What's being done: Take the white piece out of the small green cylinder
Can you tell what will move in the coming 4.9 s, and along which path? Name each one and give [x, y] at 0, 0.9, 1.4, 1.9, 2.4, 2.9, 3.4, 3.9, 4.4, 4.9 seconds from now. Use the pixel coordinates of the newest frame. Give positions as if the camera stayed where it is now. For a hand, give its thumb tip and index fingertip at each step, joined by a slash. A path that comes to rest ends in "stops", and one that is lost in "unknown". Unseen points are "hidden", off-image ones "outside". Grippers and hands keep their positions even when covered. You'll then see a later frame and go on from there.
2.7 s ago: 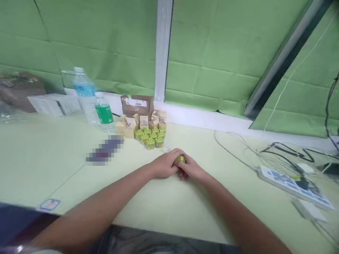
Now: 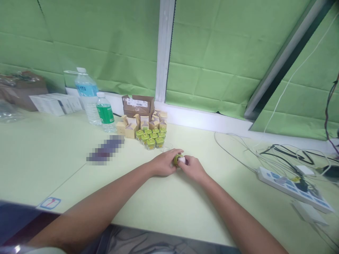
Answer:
left hand: [175, 167]/[184, 153] [175, 163]/[180, 157] [177, 163]/[182, 155] [175, 166]/[180, 159] [177, 167]/[181, 161] [179, 167]/[182, 163] [178, 168]/[182, 164] [179, 168]/[182, 164] [179, 168]/[182, 165] [179, 168]/[180, 168]
right hand: [179, 162]/[182, 166] [180, 160]/[183, 165] [184, 163]/[186, 161] [184, 162]/[186, 160] [185, 164]/[187, 162] [184, 163]/[186, 162] [184, 164]/[186, 162] [185, 164]/[187, 163] [185, 163]/[186, 162] [183, 165]/[181, 161]

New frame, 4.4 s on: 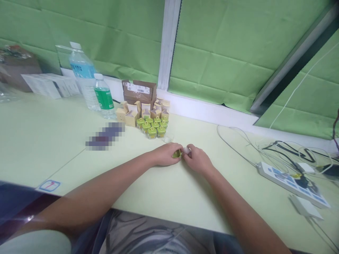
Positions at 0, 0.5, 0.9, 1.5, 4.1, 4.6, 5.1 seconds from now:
right hand: [186, 154]/[187, 152] [184, 156]/[183, 152] [184, 156]/[181, 152] [183, 158]/[180, 155] unknown

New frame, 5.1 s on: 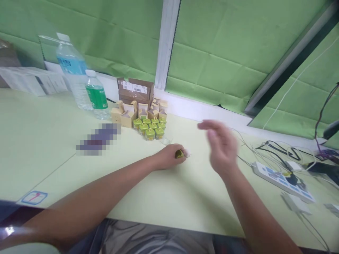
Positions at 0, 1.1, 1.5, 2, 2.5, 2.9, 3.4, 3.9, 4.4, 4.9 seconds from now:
small green cylindrical cap: [179, 154] [177, 151] [176, 150] [175, 149] [176, 151] [187, 143] [185, 147] [203, 146] [215, 175] [211, 171]
tiny yellow-green pin: hidden hidden hidden hidden hidden hidden hidden [188, 148] [188, 163] [180, 158]
left hand: [185, 158]/[185, 156] [183, 140]/[183, 152] [181, 139]/[183, 150] [180, 138]/[182, 148] [182, 140]/[185, 149] [184, 142]/[183, 143] [188, 149]/[185, 148] [188, 151]/[185, 152] [185, 166]/[183, 169] [176, 160]/[174, 163]
right hand: [202, 141]/[196, 134] [183, 152]/[180, 152] [181, 153]/[177, 154] [182, 153]/[177, 153] [183, 154]/[179, 153] [192, 144]/[190, 144] [190, 146]/[186, 146] [197, 147]/[195, 140] [209, 170]/[205, 167] [212, 166]/[206, 165]

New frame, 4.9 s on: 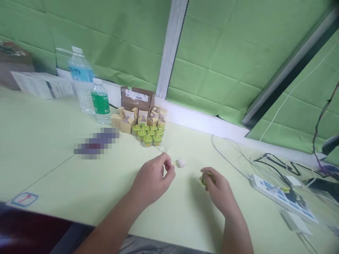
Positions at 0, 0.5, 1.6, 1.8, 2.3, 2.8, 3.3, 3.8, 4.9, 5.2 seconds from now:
small green cylindrical cap: [207, 180] [199, 187] [195, 183] [195, 183] [195, 183] [195, 183] [195, 183] [193, 185] [199, 189] [197, 191]
tiny yellow-green pin: [175, 165] [176, 172] [184, 164] [182, 162] [187, 166] [190, 169] [186, 181] [186, 180] [194, 182] [194, 183]
left hand: [171, 167]/[168, 170] [172, 173]/[172, 176] [181, 173]/[184, 167] [180, 170]/[183, 161] [176, 177]/[182, 166] [170, 185]/[172, 178] [169, 185]/[170, 181] [170, 186]/[171, 181] [172, 187]/[172, 183] [172, 188]/[173, 182]
right hand: [208, 175]/[202, 174] [201, 182]/[198, 182] [189, 164]/[184, 160] [188, 162]/[181, 161] [192, 168]/[188, 169] [194, 172]/[190, 172] [194, 179]/[189, 174] [189, 186]/[184, 181] [195, 183]/[195, 187] [194, 184]/[194, 188]

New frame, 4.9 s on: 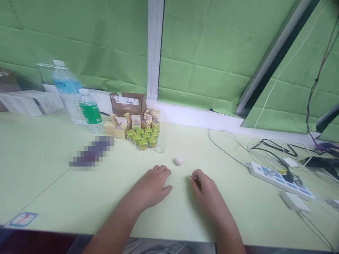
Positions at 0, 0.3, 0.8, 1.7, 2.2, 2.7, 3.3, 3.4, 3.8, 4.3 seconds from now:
small green cylindrical cap: [195, 185] [194, 187] [192, 187] [179, 189] [171, 190] [171, 186] [171, 189] [171, 188] [170, 190] [170, 191]
tiny yellow-green pin: [192, 179] [192, 179] [193, 178] [178, 180] [180, 176] [181, 177] [177, 180] [177, 179] hidden hidden
left hand: [171, 186]/[171, 182] [171, 187]/[172, 182] [171, 196]/[174, 187] [175, 199]/[181, 178] [178, 197]/[177, 191] [179, 190]/[183, 179] [173, 189]/[183, 176] [172, 189]/[183, 175] [169, 190]/[183, 175] [169, 189]/[184, 177]
right hand: [194, 180]/[194, 183] [193, 181]/[192, 185] [191, 180]/[192, 185] [176, 181]/[174, 184] [180, 179]/[179, 176] [181, 182]/[181, 180] [178, 183]/[177, 188] [178, 183]/[176, 188] [176, 184]/[175, 190] [176, 185]/[174, 193]

